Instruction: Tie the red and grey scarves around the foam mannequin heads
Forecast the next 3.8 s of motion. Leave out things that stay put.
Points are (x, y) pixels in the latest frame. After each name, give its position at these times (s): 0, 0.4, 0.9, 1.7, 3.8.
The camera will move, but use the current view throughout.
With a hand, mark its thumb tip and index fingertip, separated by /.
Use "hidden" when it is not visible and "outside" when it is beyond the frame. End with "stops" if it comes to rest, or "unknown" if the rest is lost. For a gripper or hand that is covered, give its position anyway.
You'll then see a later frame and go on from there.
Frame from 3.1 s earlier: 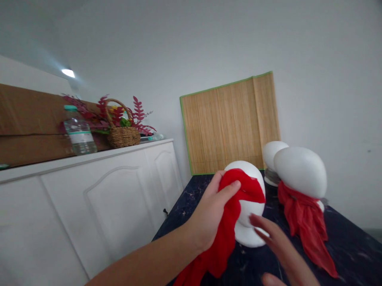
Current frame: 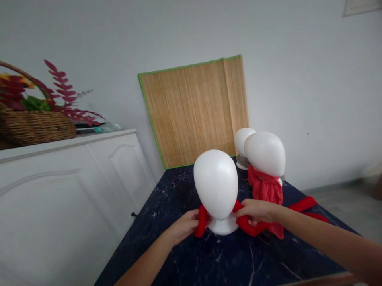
bright red scarf: (245, 223) (266, 225) (265, 227) (235, 230) (230, 251)
left hand: (207, 228)/(211, 218) (220, 230)/(222, 220) (218, 230)/(221, 220) (218, 234)/(219, 228) outside
right hand: (233, 217)/(237, 218) (226, 223)/(223, 223) (221, 232)/(225, 233) (241, 217)/(242, 219) (236, 213)/(236, 211)

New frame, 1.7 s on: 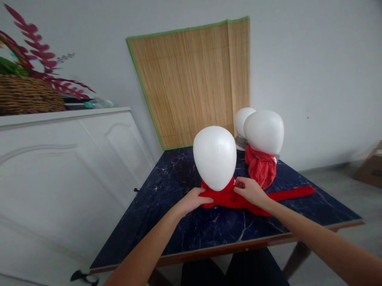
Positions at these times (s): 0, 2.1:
bright red scarf: (230, 199) (224, 215)
left hand: (214, 201)/(215, 197) (208, 263)/(206, 243)
right hand: (235, 189)/(237, 190) (232, 186)/(231, 184)

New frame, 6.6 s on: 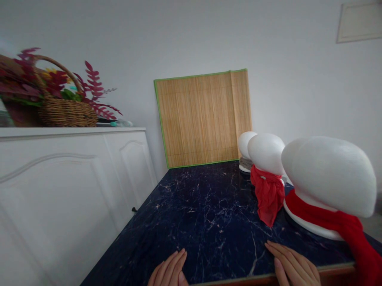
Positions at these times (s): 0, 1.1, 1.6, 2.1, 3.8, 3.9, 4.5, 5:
bright red scarf: (343, 224) (367, 249) (283, 235) (228, 225) (219, 231) (219, 231) (198, 212) (241, 209)
white foam mannequin head: (327, 183) (349, 179) (264, 176) (217, 174) stops
right hand: (277, 262)/(267, 248) (332, 209)/(334, 194) unknown

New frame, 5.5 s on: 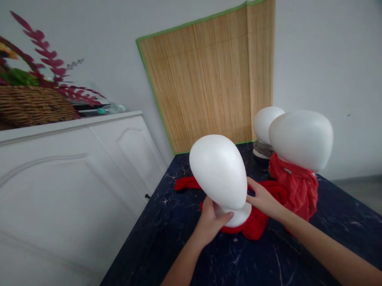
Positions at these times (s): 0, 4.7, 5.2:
white foam mannequin head: (220, 176) (163, 162) (163, 162)
white foam mannequin head: (301, 145) hidden (246, 175)
coral red scarf: (298, 189) hidden (259, 262)
left hand: (230, 214)/(218, 191) (258, 243)/(250, 216) (245, 211)/(230, 189)

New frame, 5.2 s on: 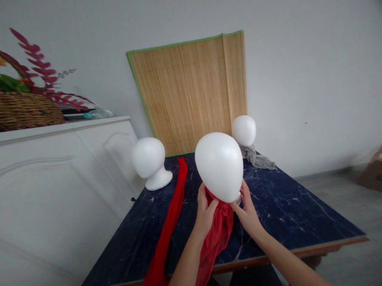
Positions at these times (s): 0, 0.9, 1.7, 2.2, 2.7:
white foam mannequin head: (220, 169) (218, 171) (218, 171) (207, 171) (196, 171)
coral red scarf: (220, 224) (218, 224) (250, 201) (255, 199) (261, 194)
left hand: (217, 196)/(207, 181) (211, 203)/(213, 204) (190, 197)/(197, 190) unknown
right hand: (229, 199)/(239, 178) (233, 198)/(234, 204) (251, 179)/(251, 180) (251, 184)/(249, 180) (258, 182)/(257, 182)

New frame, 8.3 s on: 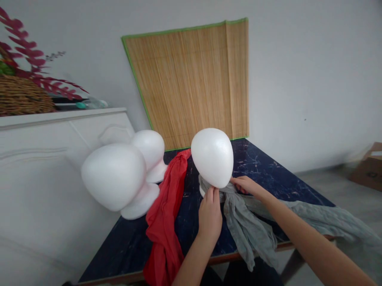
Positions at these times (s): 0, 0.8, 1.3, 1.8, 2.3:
grey scarf: (238, 207) (232, 207) (226, 207) (226, 207) (210, 216)
left hand: (214, 203)/(219, 188) (213, 203)/(215, 206) (209, 202)/(213, 199) (211, 207)/(213, 205) (194, 201)/(201, 201)
right hand: (229, 178)/(236, 187) (225, 172)/(232, 176) (232, 176)/(234, 179) (235, 185)/(229, 184) (246, 179)/(236, 175)

